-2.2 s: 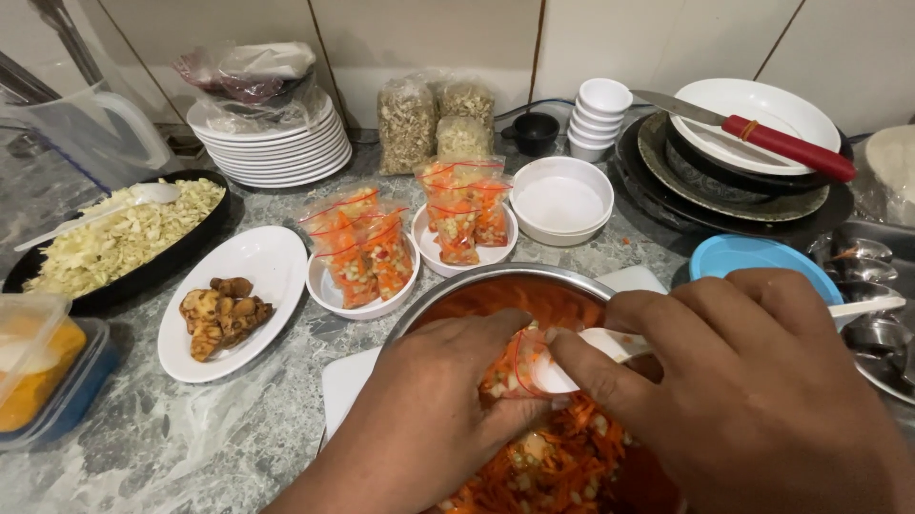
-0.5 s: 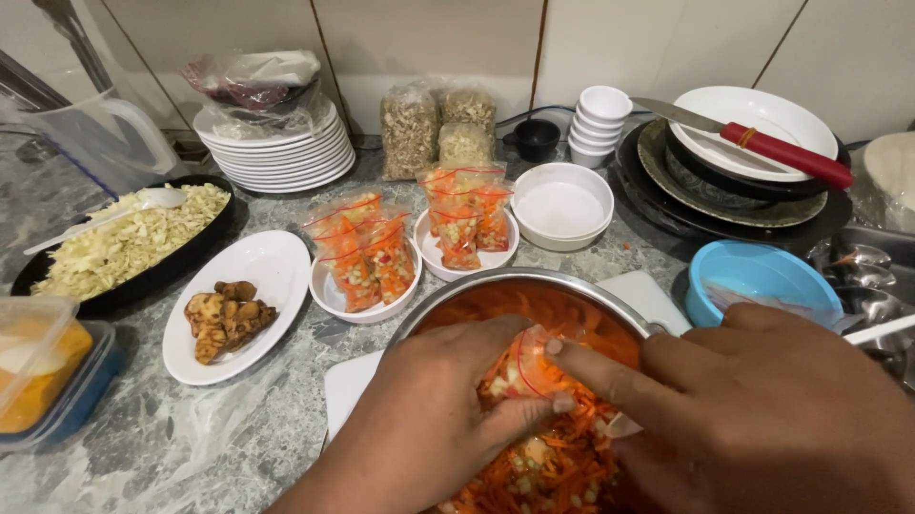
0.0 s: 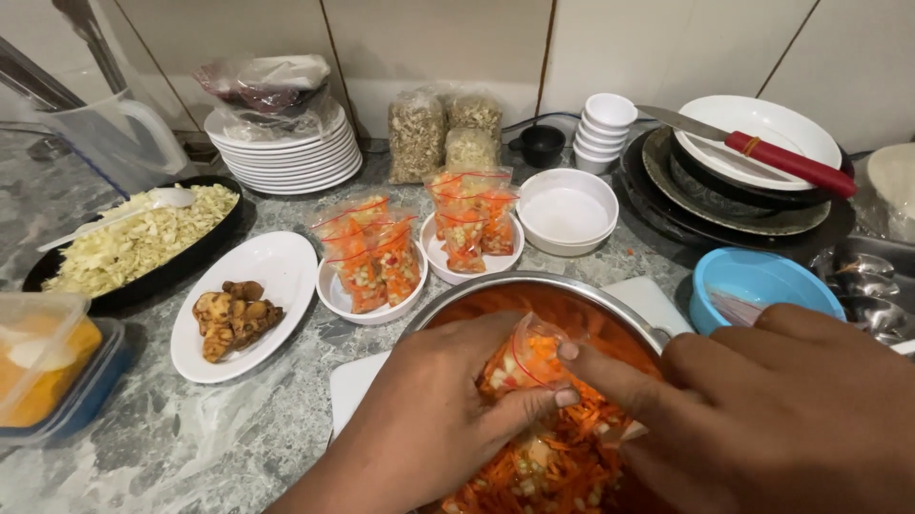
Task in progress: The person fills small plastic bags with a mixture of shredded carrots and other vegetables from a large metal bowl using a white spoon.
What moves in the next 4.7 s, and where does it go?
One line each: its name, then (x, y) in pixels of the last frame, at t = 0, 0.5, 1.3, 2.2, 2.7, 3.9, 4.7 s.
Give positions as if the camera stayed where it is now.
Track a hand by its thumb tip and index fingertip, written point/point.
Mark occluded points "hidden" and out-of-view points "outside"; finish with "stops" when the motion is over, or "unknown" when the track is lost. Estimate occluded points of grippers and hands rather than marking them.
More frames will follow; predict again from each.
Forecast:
white plastic spoon: (901, 348) (627, 356) (734, 332) (707, 339) (722, 339) (613, 329) (626, 337)
small zip bag of carrot mix: (526, 363) (526, 364) (519, 360) (526, 370) (525, 376) (530, 380) (552, 399)
left hand: (567, 391)/(551, 351) (577, 407)/(561, 334) (560, 389)/(523, 305) (573, 415)/(539, 317) (576, 421)/(543, 323) (587, 436)/(558, 352) (580, 451)/(570, 345)
right hand: (631, 423)/(587, 353) (659, 381)/(610, 324) (816, 298)/(819, 270) (732, 330)/(733, 304) (804, 313)/(820, 290) (561, 365)/(585, 334) (592, 407)/(588, 341)

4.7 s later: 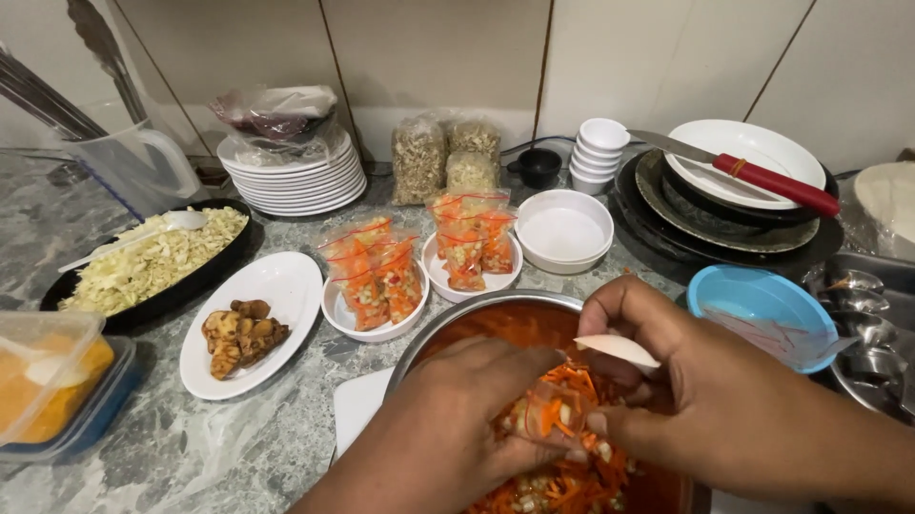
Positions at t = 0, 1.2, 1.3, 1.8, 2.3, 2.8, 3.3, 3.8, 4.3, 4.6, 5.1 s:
white plastic spoon: (620, 350) (612, 420) (616, 415) (625, 414) (623, 433) (695, 355) (700, 403) (714, 409) (710, 420) (702, 423) (691, 421)
small zip bag of carrot mix: (550, 410) (538, 361) (539, 365) (550, 384) (540, 399) (517, 378) (538, 208) (460, 210) (438, 252) stops
left hand: (577, 459)/(567, 357) (559, 422)/(527, 293) (556, 407)/(528, 283) (528, 378)/(545, 316) (520, 394)/(540, 320) (501, 378)/(529, 310) (523, 201)/(553, 115) (454, 173)/(470, 113) (414, 223)/(435, 156) (435, 216)/(426, 163) (433, 246)/(434, 178)
right hand: (589, 418)/(585, 354) (587, 422)/(574, 390) (578, 410)/(572, 381) (593, 399)/(572, 369) (608, 407)/(565, 393) (686, 359)/(654, 324) (729, 401)/(657, 381) (741, 400)/(661, 389) (706, 408)/(650, 403) (699, 423)/(645, 399) (685, 418)/(650, 406)

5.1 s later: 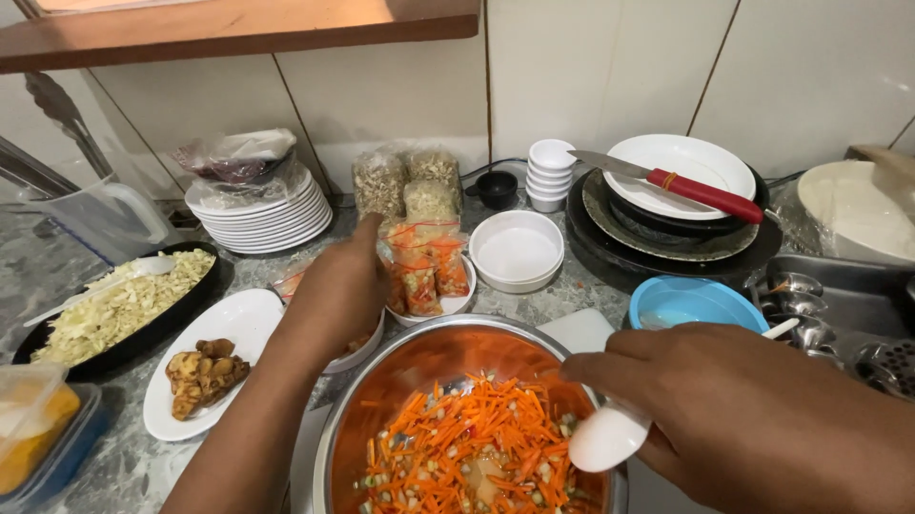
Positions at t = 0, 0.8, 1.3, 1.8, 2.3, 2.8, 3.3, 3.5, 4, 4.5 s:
white plastic spoon: (610, 435) (547, 388) (516, 358) (435, 429) (432, 400) (393, 460) (489, 504) (500, 391) (501, 378) (482, 392)
left hand: (374, 278)/(376, 211) (390, 323)/(389, 291) (401, 346)/(413, 326) (392, 333)/(408, 311) (384, 326)/(403, 304) (387, 329)/(406, 306) (391, 329)/(405, 304) (392, 330)/(406, 303) (394, 334)/(405, 308) (393, 340)/(404, 310)
right hand: (603, 433)/(575, 423) (599, 394)/(549, 397) (565, 395)/(557, 392) (484, 432)/(464, 415) (507, 415)/(411, 391) (446, 458)/(403, 447) outside (594, 408)/(513, 382) (521, 374)/(537, 376) (472, 348)/(475, 346)

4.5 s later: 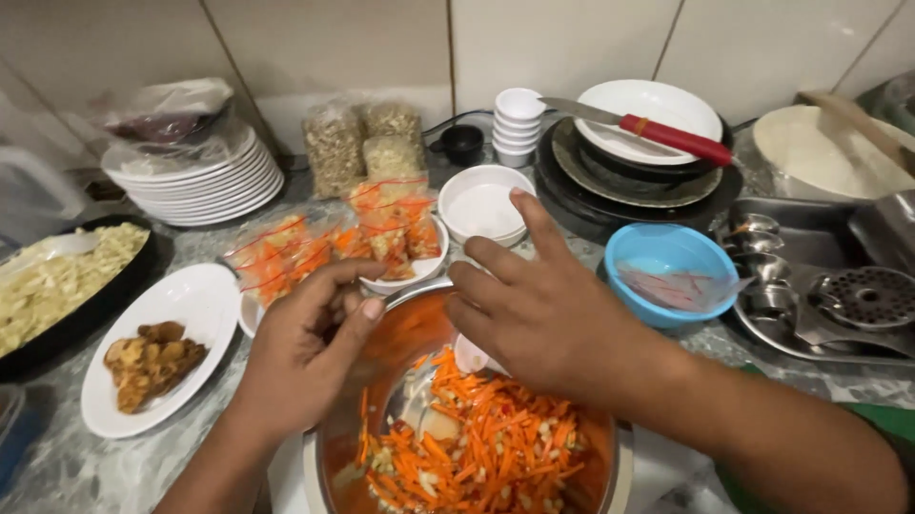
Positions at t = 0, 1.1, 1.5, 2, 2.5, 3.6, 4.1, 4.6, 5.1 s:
white plastic spoon: (472, 351) (474, 329) stops
small clear zip bag: hidden hidden (656, 251) (600, 256) (460, 302) (426, 332) (434, 336) (416, 370) (442, 354)
left hand: (375, 304)/(383, 273) (377, 310)/(384, 278) (378, 309)/(383, 278) (388, 331)/(390, 285) (395, 356)/(359, 262) (447, 395)/(400, 290) (413, 370)/(378, 286) (425, 393)/(389, 288) (440, 420)/(388, 256)
right hand: (463, 306)/(466, 304) (674, 269)/(626, 283) (686, 228)/(657, 236) (624, 194)/(596, 194) (523, 246)/(508, 247) (448, 377)/(432, 299) (470, 358)/(452, 288) (437, 414)/(451, 396) (478, 334)/(485, 343)

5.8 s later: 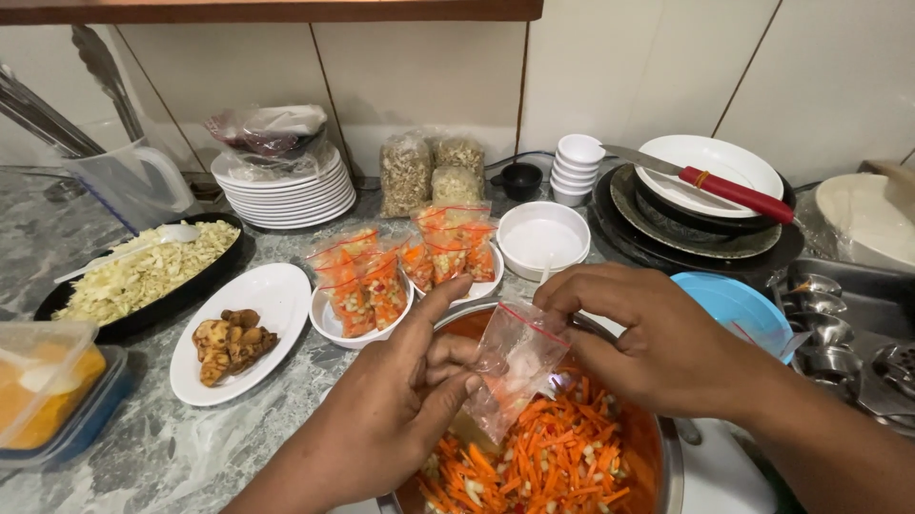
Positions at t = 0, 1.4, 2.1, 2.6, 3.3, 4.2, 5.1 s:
white plastic spoon: (530, 343) (530, 343) (530, 343) (530, 343) (530, 343) (526, 349) (543, 371)
small clear zip bag: (512, 366) (488, 396) (487, 400) (478, 426) (475, 428) (457, 382) (451, 374)
left hand: (468, 385)/(468, 281) (492, 380)/(488, 357) (470, 387)/(487, 324) (479, 397)/(497, 350) (485, 385)/(499, 352) (489, 387)/(488, 357) (492, 392)/(485, 364)
right hand: (564, 326)/(556, 339) (499, 463)/(489, 415) (494, 471)/(489, 420) (493, 475)/(485, 428) (489, 485)/(478, 439) (549, 343)/(525, 315) (571, 353)/(578, 351)

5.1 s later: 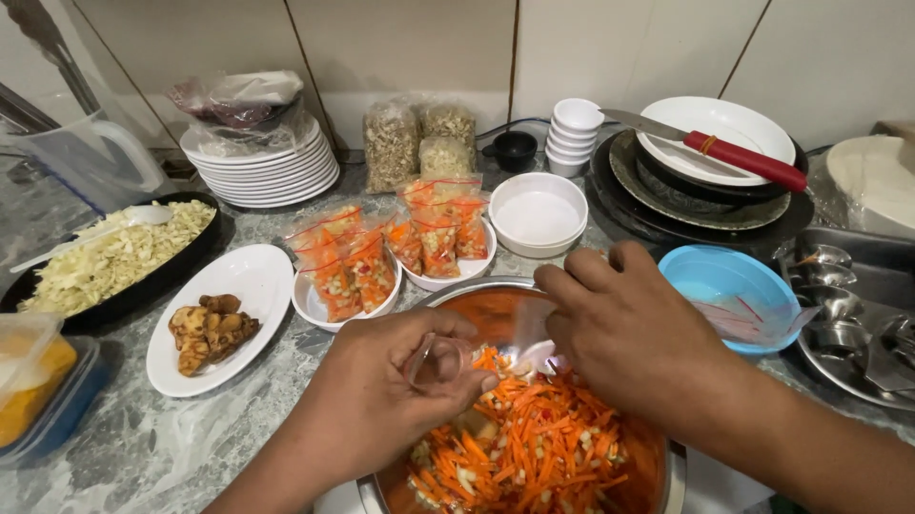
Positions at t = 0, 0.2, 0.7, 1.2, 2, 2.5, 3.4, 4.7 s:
white plastic spoon: (538, 356) (523, 344) (544, 447) (528, 344) (531, 409) (571, 385) (490, 370) (510, 368)
small clear zip bag: (437, 363) (440, 369) (482, 337) (456, 350) (457, 344) (468, 353) (487, 378) (491, 391)
left hand: (482, 382)/(475, 351) (486, 395)/(477, 338) (518, 375)/(519, 322) (495, 385)/(494, 330) (485, 382)/(476, 328) (485, 377)/(478, 360) (503, 409)/(468, 367) (491, 414)/(485, 377)
right hand: (567, 336)/(574, 332) (561, 327)/(575, 341) (613, 472)/(628, 444) (575, 347)/(572, 349) (572, 383)/(586, 390) (619, 352)/(623, 362) (515, 369)/(550, 386) (509, 358)/(600, 367)

